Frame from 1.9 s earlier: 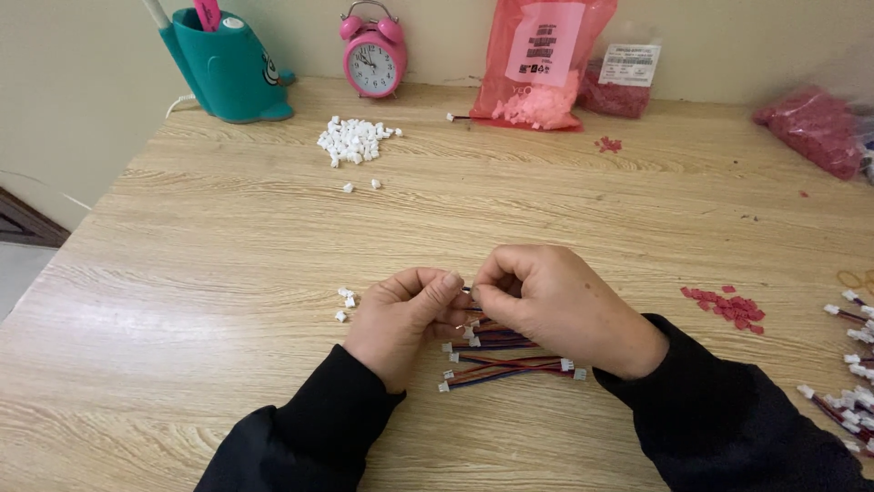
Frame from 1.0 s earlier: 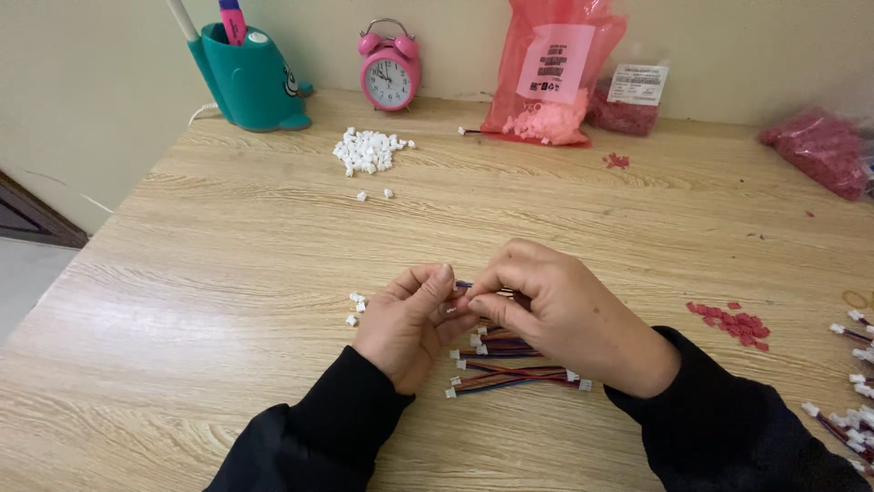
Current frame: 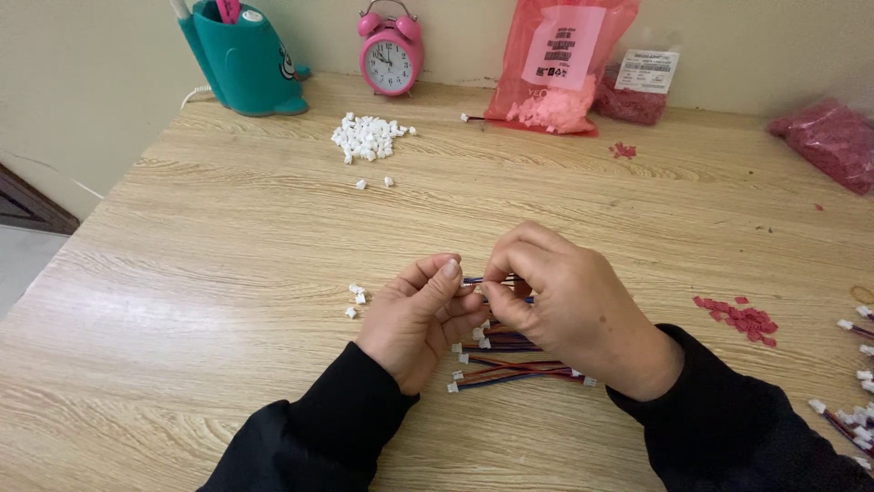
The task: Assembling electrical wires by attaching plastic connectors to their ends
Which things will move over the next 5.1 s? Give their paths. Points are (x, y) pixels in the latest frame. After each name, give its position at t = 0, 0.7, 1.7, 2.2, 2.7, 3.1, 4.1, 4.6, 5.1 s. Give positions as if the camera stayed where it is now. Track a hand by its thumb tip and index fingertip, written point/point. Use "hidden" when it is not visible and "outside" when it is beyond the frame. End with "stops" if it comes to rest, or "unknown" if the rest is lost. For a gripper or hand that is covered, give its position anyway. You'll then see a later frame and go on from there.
multicolored wire with white connectors: (503, 283) (498, 285) (511, 294) (511, 299) stops
small bunch of white connectors: (355, 298) (355, 298) (355, 298) (357, 289) hidden hidden hidden (284, 157) (284, 157)
left hand: (451, 265)/(456, 263) (450, 267)/(452, 261) (305, 285)/(303, 258) (372, 298)/(379, 294) (317, 225)/(329, 224) (313, 166)/(311, 162) (289, 157)/(291, 138) (440, 292)/(467, 274) (426, 295)/(457, 277)
right hand: (491, 282)/(498, 291) (485, 279)/(499, 293) (517, 303)/(507, 283) (447, 342)/(438, 311) (453, 292)/(447, 264) (340, 213)/(374, 128) (639, 165)/(635, 156) (600, 148)/(585, 123) (567, 174)/(566, 172)

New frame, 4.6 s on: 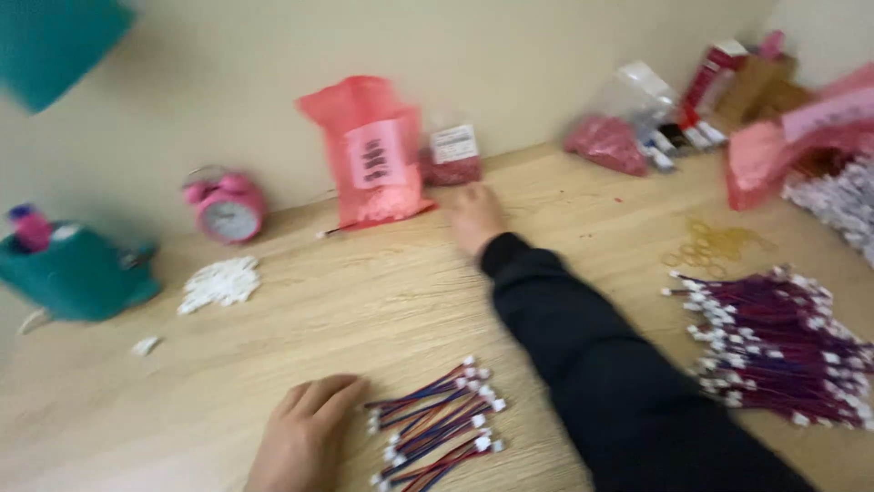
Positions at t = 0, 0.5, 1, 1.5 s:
right hand: (448, 210)/(426, 195) (435, 235)/(433, 234) (553, 349)/(578, 300) (536, 205)/(539, 213)

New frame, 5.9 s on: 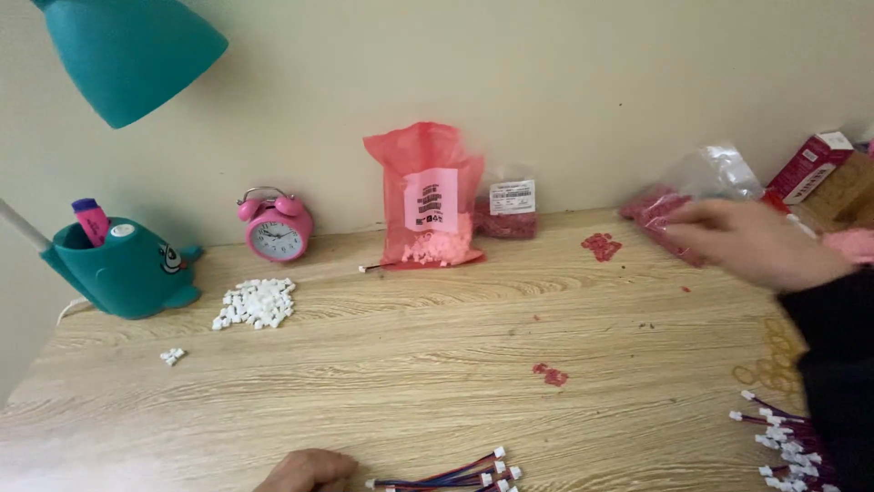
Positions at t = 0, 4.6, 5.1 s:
right hand: (668, 233)/(670, 223) (680, 185)/(717, 205) (698, 186)/(730, 188)

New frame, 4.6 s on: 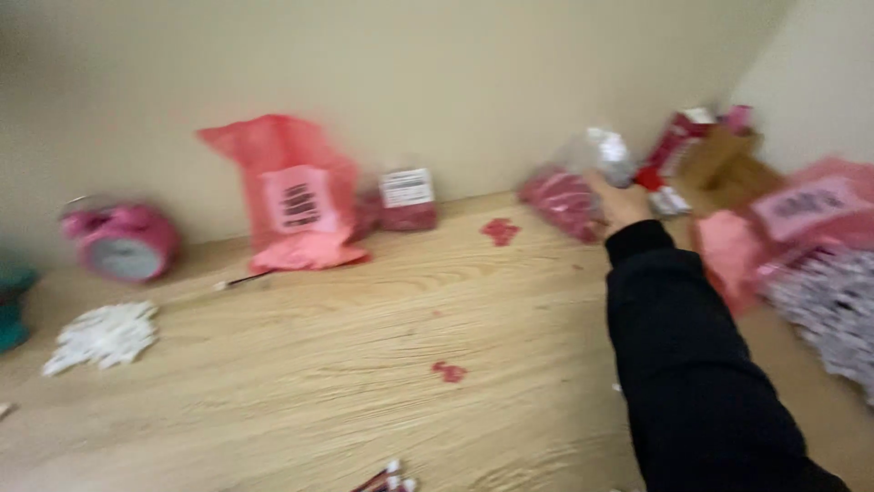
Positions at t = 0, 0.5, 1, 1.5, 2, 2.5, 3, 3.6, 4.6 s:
clear labeled bag of red pieces: (403, 198) (403, 198) (412, 197) (436, 170) (431, 272) (453, 290) (520, 319) (513, 333) (529, 326)
right hand: (576, 170)/(611, 188) (592, 171)/(620, 171) (410, 199)/(410, 191) (471, 154)/(467, 157) (478, 235)/(479, 238) (517, 332)/(466, 323) (530, 324)/(521, 314) (520, 331)/(517, 319) (538, 319)/(537, 305)

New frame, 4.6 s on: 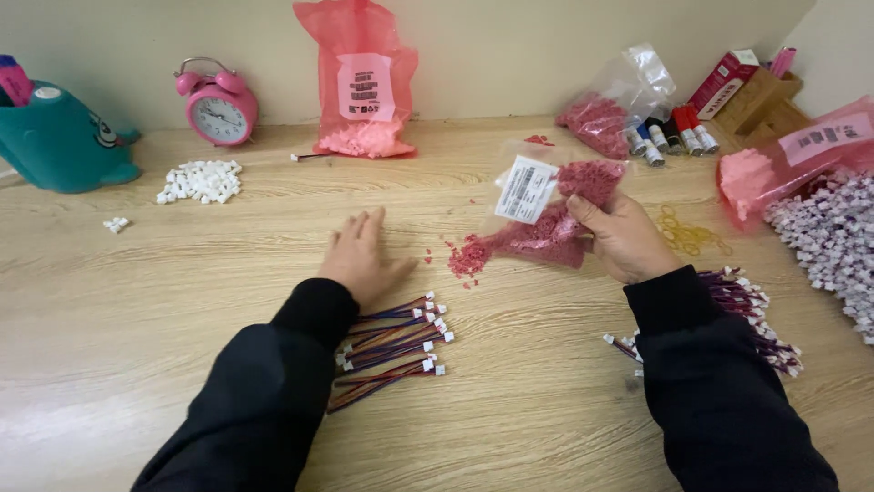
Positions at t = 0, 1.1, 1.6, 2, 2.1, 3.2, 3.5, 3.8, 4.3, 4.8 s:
multicolored wire with white connectors: (388, 310) (388, 310) (388, 310) (388, 310) (388, 310) (388, 310) (388, 310) (374, 311) (347, 268) (368, 257)
clear labeled bag of red pieces: (553, 205) (556, 208) (559, 212) (591, 181) (590, 176) (485, 115) stops
left hand: (414, 263)/(381, 208) (412, 256)/(402, 203) (464, 302)/(463, 237) (478, 240)/(458, 189) (494, 219)/(466, 172) (389, 141)/(379, 114) (288, 291)/(293, 281) (317, 323)/(320, 311) (302, 304)/(301, 289) (334, 280)/(333, 272)
right hand: (562, 194)/(562, 186) (574, 194)/(575, 188) (575, 198)/(577, 192) (620, 173)/(593, 178) (620, 172)/(586, 177) (505, 100)/(512, 99) (495, 113)/(500, 102) (464, 218)/(457, 213) (429, 268)/(435, 264) (405, 241)/(404, 229)

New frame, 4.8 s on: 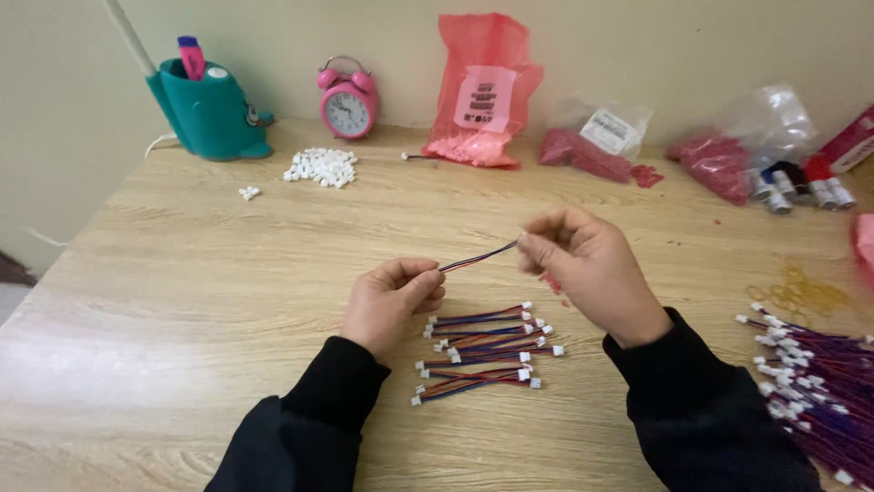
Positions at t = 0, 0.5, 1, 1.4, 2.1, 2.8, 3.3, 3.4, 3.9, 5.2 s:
multicolored wire with white connectors: (478, 257) (480, 276) (475, 290) (478, 289) (484, 296) (395, 253) stops
multicolored wire with white connectors: (479, 316) (479, 316) (479, 316) (479, 316) (479, 316) (471, 320) (491, 319) (492, 317) (496, 309) (451, 280)
left hand: (438, 274)/(436, 267) (434, 278)/(431, 265) (442, 283)/(440, 267) (440, 284)/(438, 266) (443, 291)/(441, 268) (361, 266)/(359, 243) (434, 312)/(445, 303) (434, 310)/(445, 299) (442, 309)/(449, 300) (419, 268)/(420, 267)
right hand: (522, 247)/(523, 234) (457, 282)/(453, 275) (444, 291)/(442, 284) (445, 292)/(448, 288) (454, 298)/(447, 290) (455, 319)/(465, 316) (515, 258)/(514, 255) (543, 244)/(545, 244) (538, 246)/(541, 253) (431, 282)/(427, 277)

